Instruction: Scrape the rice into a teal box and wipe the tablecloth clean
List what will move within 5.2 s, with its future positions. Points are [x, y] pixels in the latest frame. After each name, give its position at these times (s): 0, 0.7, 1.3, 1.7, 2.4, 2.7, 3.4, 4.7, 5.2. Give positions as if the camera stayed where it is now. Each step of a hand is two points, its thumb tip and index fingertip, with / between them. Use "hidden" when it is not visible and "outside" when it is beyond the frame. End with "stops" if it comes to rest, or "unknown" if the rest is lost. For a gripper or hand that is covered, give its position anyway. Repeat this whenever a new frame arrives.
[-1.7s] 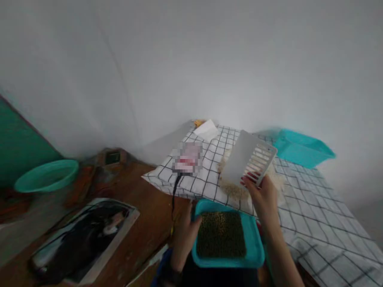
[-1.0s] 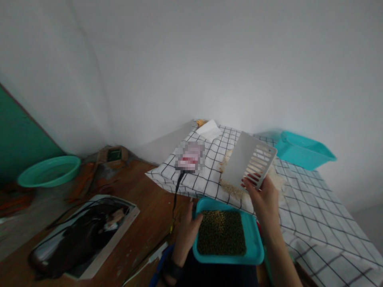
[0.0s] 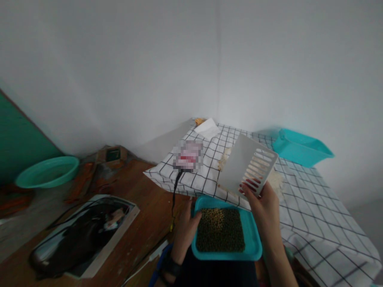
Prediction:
white slotted plastic scraper: [248, 166] [244, 166] [240, 165] [236, 165] [306, 166] [295, 156] [284, 161] [293, 166] [274, 178]
teal box of beans: [226, 230] [225, 230] [220, 229] [214, 229] [215, 232] [215, 231] [225, 235] stops
pile of rice: [247, 177] [254, 173] [259, 173] [264, 176] [250, 174] stops
left hand: [198, 211]/[194, 197] [198, 211]/[194, 198] [194, 208]/[191, 199] [191, 207]/[193, 197] [194, 207]/[193, 197] [194, 205]/[190, 196] [202, 206]/[201, 198] stops
right hand: [243, 184]/[247, 181] [241, 186]/[243, 180] [238, 184]/[239, 178] [233, 183]/[233, 177] [290, 185]/[297, 184] [286, 170]/[290, 169] [278, 176]/[283, 174] [288, 186]/[294, 183] [277, 197]/[279, 192]

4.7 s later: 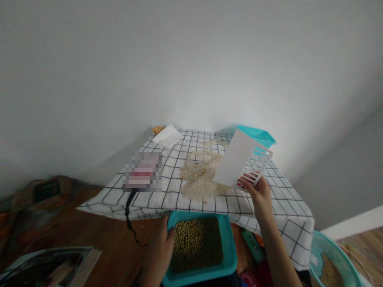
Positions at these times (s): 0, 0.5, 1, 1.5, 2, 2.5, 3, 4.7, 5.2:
white slotted plastic scraper: [243, 160] [231, 175] [230, 175] [230, 176] [230, 176] [230, 178] [225, 177] [209, 201] [210, 205]
right hand: [241, 180]/[247, 175] [234, 193]/[237, 187] [233, 193]/[236, 187] [232, 196]/[235, 187] [233, 196]/[235, 188] [233, 196]/[235, 187] [228, 195]/[230, 187] [228, 212]/[221, 199] [230, 215]/[223, 203]

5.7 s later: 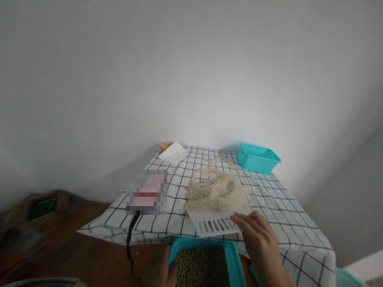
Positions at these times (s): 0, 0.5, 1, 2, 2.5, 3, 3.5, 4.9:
white slotted plastic scraper: [217, 222] [216, 200] [221, 182] [217, 190] [211, 184] [212, 188] [248, 189] [236, 203]
teal box of beans: [205, 265] [206, 271] [206, 274] [205, 277] [205, 280] stops
pile of rice: [216, 195] [215, 188] [213, 192] [212, 192] [213, 192] [214, 192] [208, 192] [204, 191]
right hand: [242, 225]/[230, 219] [238, 201]/[229, 199] [240, 185]/[234, 184] [238, 187]/[230, 188] [234, 181]/[226, 183] [233, 179]/[227, 182] [261, 192]/[258, 189] [248, 198]/[244, 191]

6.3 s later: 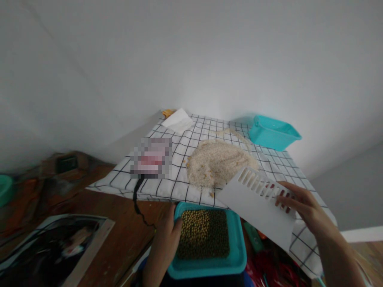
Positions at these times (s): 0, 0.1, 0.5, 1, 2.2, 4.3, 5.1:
white slotted plastic scraper: [260, 204] [256, 203] [251, 200] [247, 197] [237, 192] [210, 151] [263, 149]
pile of rice: [218, 163] [218, 163] [218, 163] [218, 163] [218, 163] [229, 166] [227, 165]
right hand: [276, 197]/[269, 188] [274, 196]/[267, 187] [269, 193]/[262, 183] [264, 189]/[258, 178] [253, 186]/[247, 177] [217, 134]/[214, 134] [288, 154]/[285, 152]

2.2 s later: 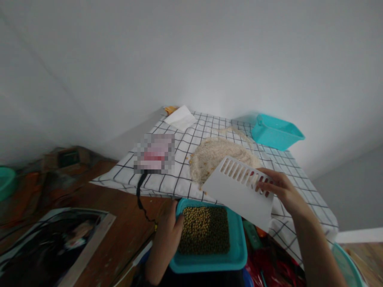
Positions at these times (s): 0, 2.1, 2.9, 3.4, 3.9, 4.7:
white slotted plastic scraper: [239, 190] [213, 148] [267, 148] [289, 195] [276, 193] [273, 195]
teal box of beans: [209, 234] [210, 228] [209, 234] [215, 236] stops
pile of rice: [218, 158] [232, 164] stops
left hand: [180, 213]/[177, 201] [184, 212]/[182, 204] [180, 212]/[180, 201] [189, 209]/[190, 197] stops
right hand: [256, 184]/[250, 176] [221, 132]/[217, 132] [292, 153]/[290, 151] [316, 206]/[306, 197] [305, 201]/[292, 193] [301, 203]/[290, 197]

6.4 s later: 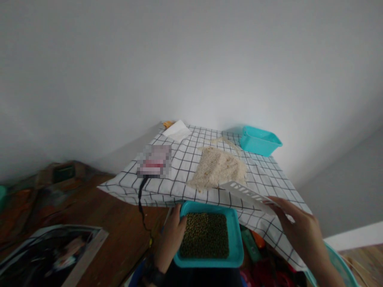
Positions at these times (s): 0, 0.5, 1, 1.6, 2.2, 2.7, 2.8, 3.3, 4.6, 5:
white slotted plastic scraper: [248, 195] [243, 197] [250, 211] [228, 199] [238, 189] [248, 160] [244, 161] [238, 156] [206, 136] [205, 143]
right hand: [272, 206]/[265, 201] [270, 209]/[260, 204] [275, 220]/[264, 213] [252, 208]/[241, 203] [266, 201]/[258, 194] [258, 158]/[256, 157] [254, 159]/[251, 158] [249, 155]/[245, 152] [215, 132]/[212, 131] [213, 138]/[210, 136]

